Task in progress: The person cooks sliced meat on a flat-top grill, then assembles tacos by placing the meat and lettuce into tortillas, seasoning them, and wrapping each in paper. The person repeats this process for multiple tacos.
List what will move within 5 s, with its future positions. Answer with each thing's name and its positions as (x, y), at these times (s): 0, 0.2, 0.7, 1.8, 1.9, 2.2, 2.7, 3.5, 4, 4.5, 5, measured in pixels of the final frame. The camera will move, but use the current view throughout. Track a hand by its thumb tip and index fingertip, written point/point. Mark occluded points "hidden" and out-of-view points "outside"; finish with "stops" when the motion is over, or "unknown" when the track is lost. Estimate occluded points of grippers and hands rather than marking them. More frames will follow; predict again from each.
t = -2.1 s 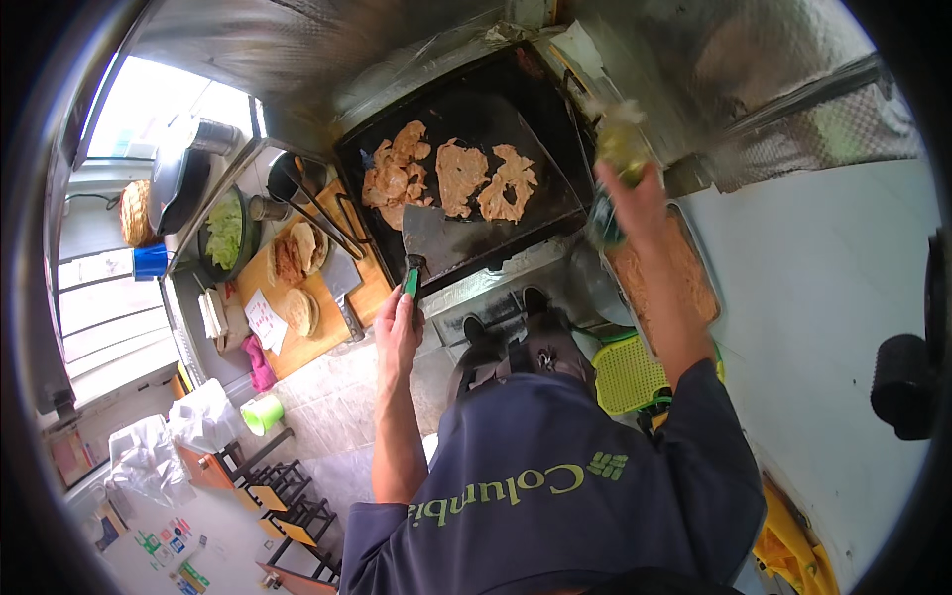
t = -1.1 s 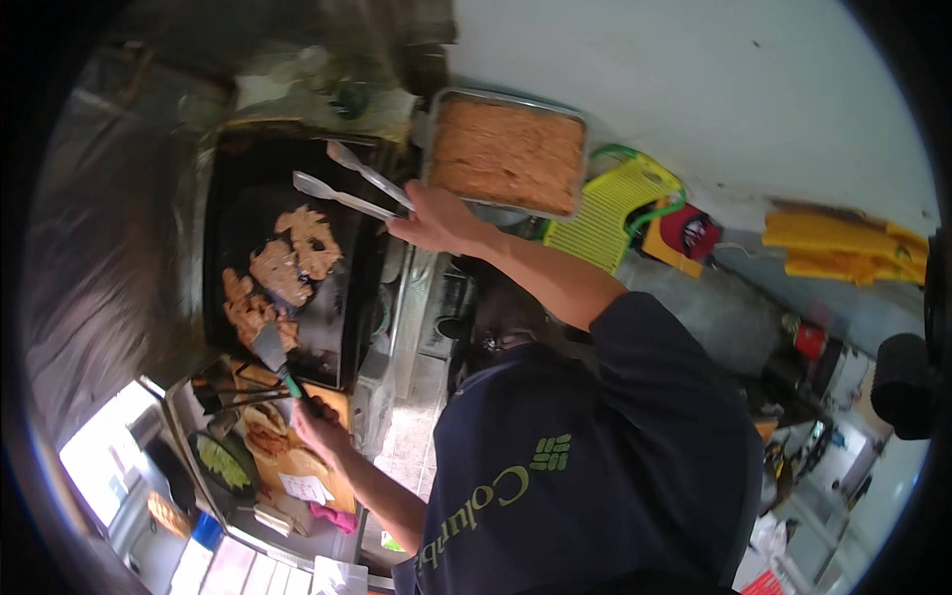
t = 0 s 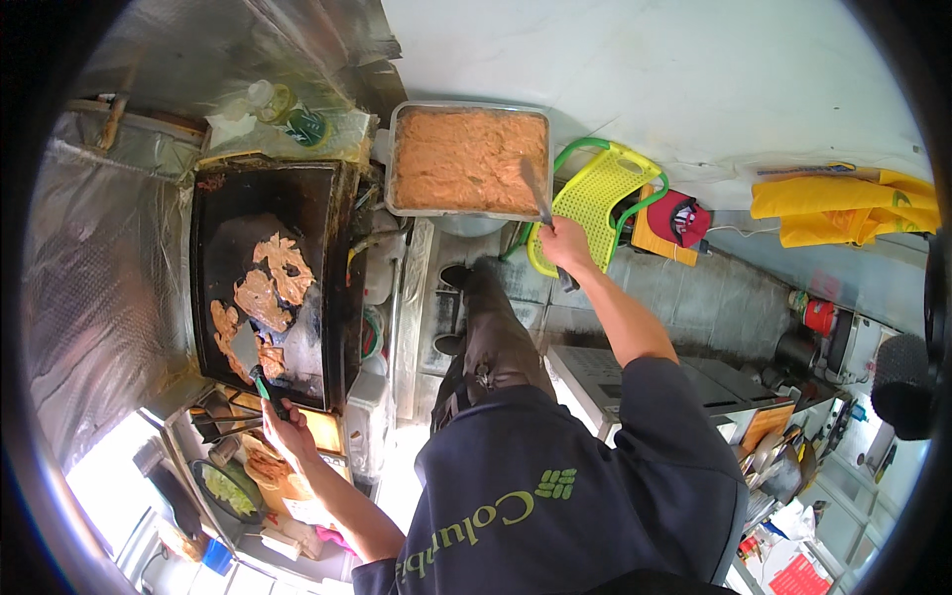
green-handled metal spatula: (253, 364) (252, 367) (255, 312) (247, 297) (248, 297) (243, 282) (252, 279) (256, 314) (253, 362) (240, 353) (246, 359)
metal tongs: (546, 216) (568, 221) (480, 206) (225, 266) (229, 264) (239, 260) (230, 254) (247, 269) (396, 188) (546, 164) (580, 179)
marinated raw meat slice: (531, 181) (547, 182) hidden (244, 256) (245, 253) (247, 242) (240, 243) (257, 247) stops
left hand: (261, 398)/(274, 397) (259, 398)/(272, 397) (271, 345)/(286, 345) (257, 319)/(274, 321) (258, 320)/(274, 322) (252, 310)/(268, 312) (250, 307)/(267, 307) (261, 347)/(276, 346) (263, 397)/(277, 394) (251, 388)/(261, 382) (257, 389)/(264, 381)
right hand: (544, 227)/(548, 235) (561, 226)/(559, 237) (526, 210)/(530, 216) (292, 237)/(304, 223) (292, 235)/(304, 221) (307, 232)/(316, 223) (299, 223)/(311, 212) (336, 236)/(347, 223) (447, 221)/(462, 220) (554, 194)/(566, 196) (578, 200)/(584, 213)

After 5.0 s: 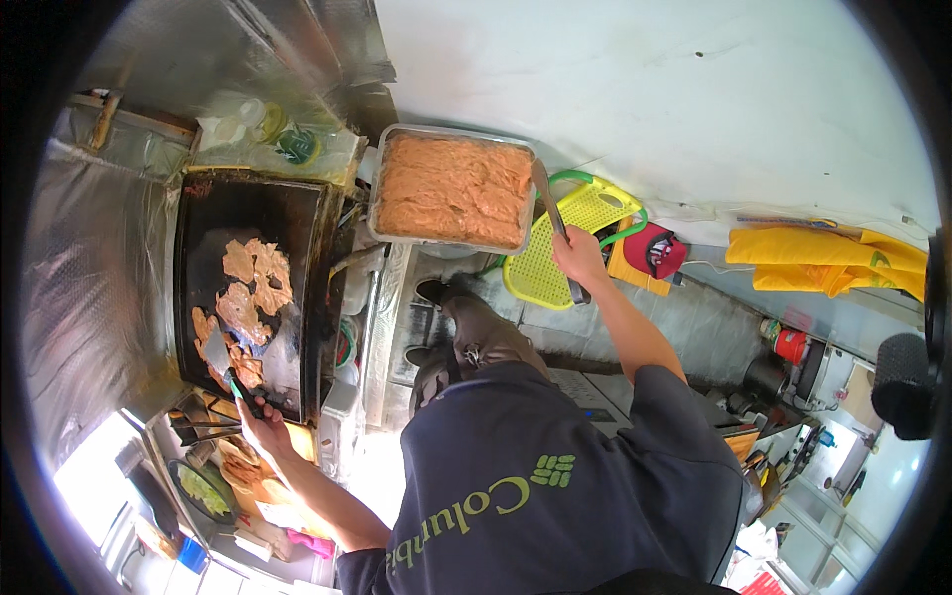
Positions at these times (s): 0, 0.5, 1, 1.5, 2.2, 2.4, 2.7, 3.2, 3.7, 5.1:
green-handled metal spatula: (226, 369) (248, 351) (263, 368) (289, 342) (272, 350) (283, 351) (274, 336) (285, 324) (279, 421) (287, 412)
metal tongs: (558, 226) (433, 202) (260, 308) (280, 297) (263, 308) (269, 300) (262, 297) (263, 255) (162, 181) (146, 229)
long steel serving tongs: (211, 430) (211, 430) (211, 430) (211, 430) (211, 430) (211, 430) (211, 430) (211, 430) (211, 430) (219, 367)
small marinated meat piece: (537, 173) (352, 166) (253, 310) (257, 302) (263, 309) (260, 299) stops
left hand: (236, 399)/(243, 391) (270, 381)/(282, 378) (290, 391)/(293, 386) (306, 372)/(308, 368) (293, 381)/(296, 375) (298, 381)/(300, 377) (293, 368)/(294, 364) (303, 355)/(308, 350) (309, 457)/(288, 452) (298, 439)/(283, 435)
right hand: (556, 235)/(560, 247) (472, 216)/(480, 217) (320, 261)/(327, 243) (337, 265)/(348, 249) (320, 274)/(331, 262) (323, 272)/(336, 256) (314, 268)/(327, 254) (312, 230)/(324, 213) (209, 135)/(197, 139) (253, 351)/(267, 345)

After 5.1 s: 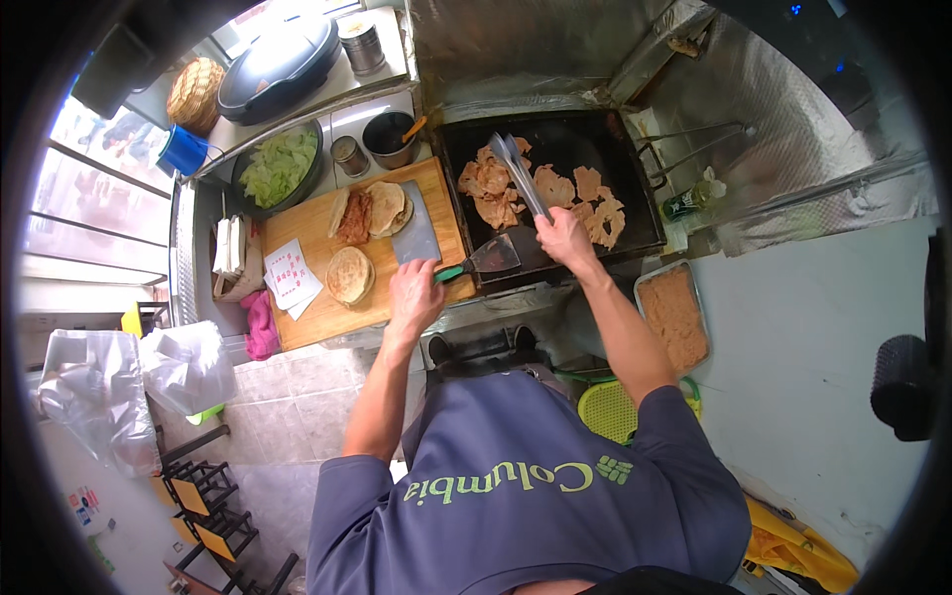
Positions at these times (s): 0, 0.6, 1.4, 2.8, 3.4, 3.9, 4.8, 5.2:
green-handled metal spatula: (476, 262) (476, 271) (485, 271) (456, 231) (461, 218) (464, 221) (470, 221) (472, 219)
long steel serving tongs: (525, 184) (534, 231) (545, 199) (546, 200) (523, 179) (554, 190) (531, 189) (556, 211)
pile of grilled meat slices: (492, 180) (492, 184) (493, 194) (496, 198) stops
left hand: (444, 281)/(438, 262) (452, 311)/(441, 298) (474, 316)/(463, 306) (458, 280)/(450, 273) (461, 259)/(444, 253) (463, 259)/(448, 253) (464, 257)/(452, 254) (467, 255)/(456, 252)
right hand: (536, 216)/(540, 228) (550, 248)/(552, 260) (563, 218)/(565, 230) (578, 228)/(578, 240) (545, 200)/(546, 212) (569, 208)/(569, 218) (549, 213)/(551, 224) (577, 237)/(577, 250)

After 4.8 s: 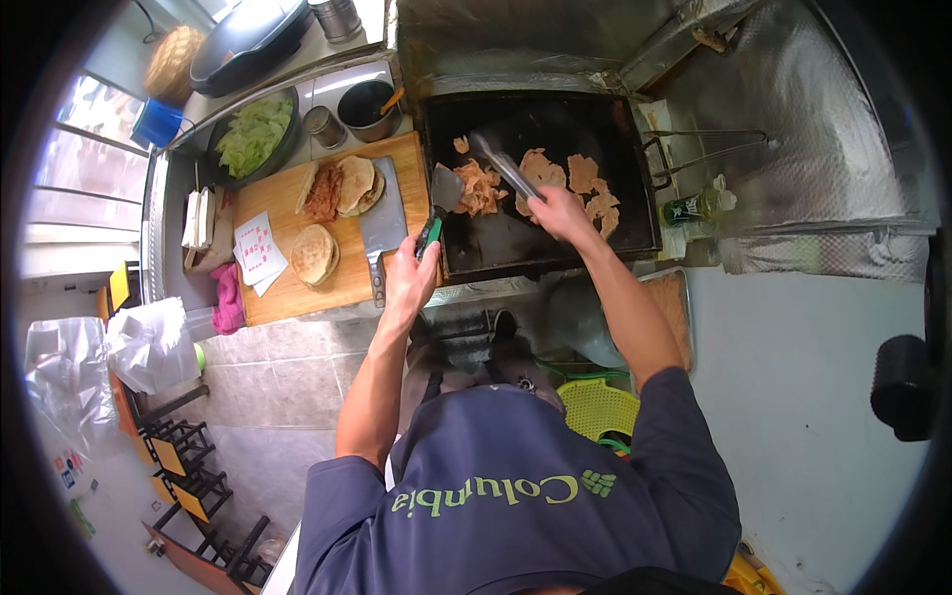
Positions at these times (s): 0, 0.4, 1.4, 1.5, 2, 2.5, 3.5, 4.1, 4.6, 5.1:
green-handled metal spatula: (440, 207) (443, 205) (461, 252) (468, 242) (473, 233) stops
long steel serving tongs: (515, 176) (540, 203) (502, 223) (494, 210) (529, 205) (517, 214) (423, 280) (429, 267) (397, 267) (504, 209)
pile of grilled meat slices: (478, 187) (478, 187) (467, 184) (463, 176) (494, 163) (484, 173) (353, 240) (360, 238) (339, 244) (333, 245)
left hand: (434, 244)/(423, 239) (436, 242)/(428, 237) (446, 287)/(445, 294) (454, 281)/(449, 285) (324, 259)/(308, 246) (302, 262)/(313, 255) (344, 260)/(332, 247) (359, 254)/(343, 239) (324, 257)/(318, 249) (309, 185)/(294, 171)
right hand: (533, 203)/(535, 215) (562, 233)/(561, 246) (524, 247)/(518, 258) (516, 236)/(514, 247) (560, 249)/(563, 258) (548, 262)/(548, 273) (462, 297)/(464, 307) (472, 286)/(481, 292) (439, 287)/(451, 294) (516, 244)/(536, 223)

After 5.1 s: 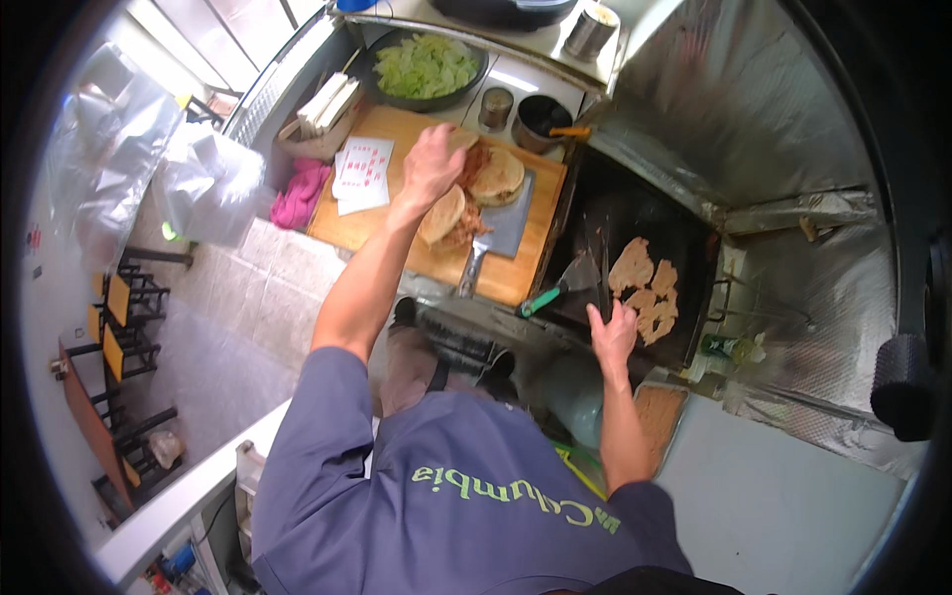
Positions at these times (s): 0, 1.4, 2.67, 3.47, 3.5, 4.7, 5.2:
steel seasoning shaker: (495, 109) (512, 155) (528, 173) (508, 214) (506, 214) (512, 239) (522, 237)
left hand: (460, 149)/(453, 127) (451, 148)/(447, 137) (460, 164)/(449, 164) (430, 215)/(430, 202) stops
right hand: (593, 308)/(615, 300) (528, 142)/(540, 147) (547, 163)/(558, 169) (534, 205)/(539, 205) (532, 205)/(538, 205) (542, 234)/(542, 236) (548, 233)/(555, 236)

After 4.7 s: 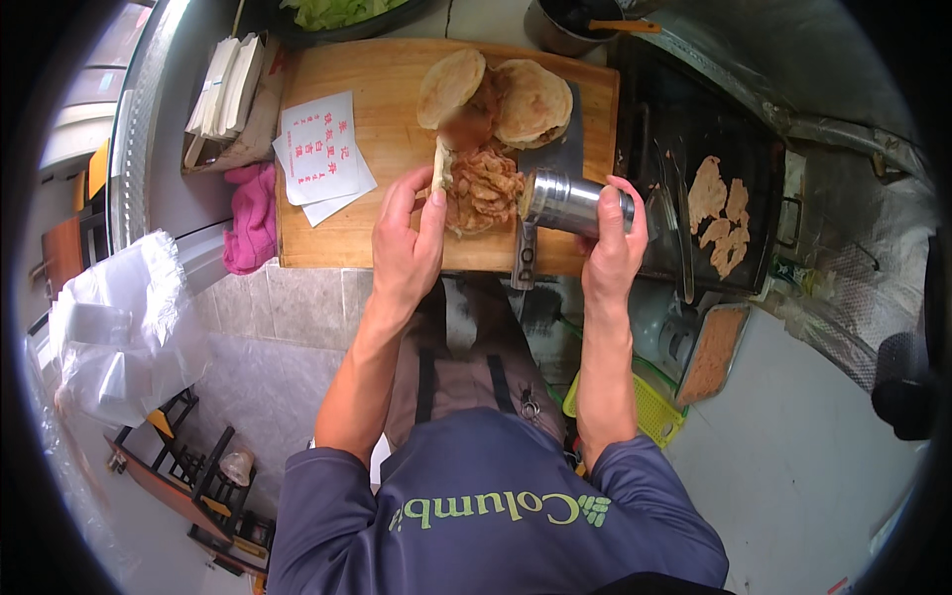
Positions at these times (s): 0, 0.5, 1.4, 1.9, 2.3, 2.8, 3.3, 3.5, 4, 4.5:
long steel serving tongs: (678, 231) (678, 231) (688, 223) (411, 6) (469, 5) (546, 257) (563, 278) (589, 292) (563, 304) (545, 318)
split round flatbread bun: (457, 187) (458, 184) (473, 185) (485, 185) (493, 179) (437, 191) (476, 177) (476, 178) (474, 177) (468, 181)
steel seasoning shaker: (573, 204) (585, 196) outside outside stops
bunch of lettuce leaves: hidden hidden hidden outside outside (446, 178) (514, 193) (508, 209) stops
left hand: (439, 192)/(435, 171) (440, 193)/(436, 172) (514, 8)/outside (461, 170)/(439, 134) (505, 205)/(471, 155) (394, 202)/(405, 187) (493, 235)/(497, 195) (471, 215)/(484, 193) (481, 214)/(473, 185) (473, 211)/(457, 173)
right hand: (615, 190)/(605, 181) (619, 184)/(621, 178) (683, 254)/(695, 253) (459, 31)/(473, 50) (532, 48)/(540, 76) (600, 331)/(601, 328) (600, 336)/(595, 345) (619, 356)/(615, 359) (601, 377)/(602, 372) (588, 381)/(589, 371)

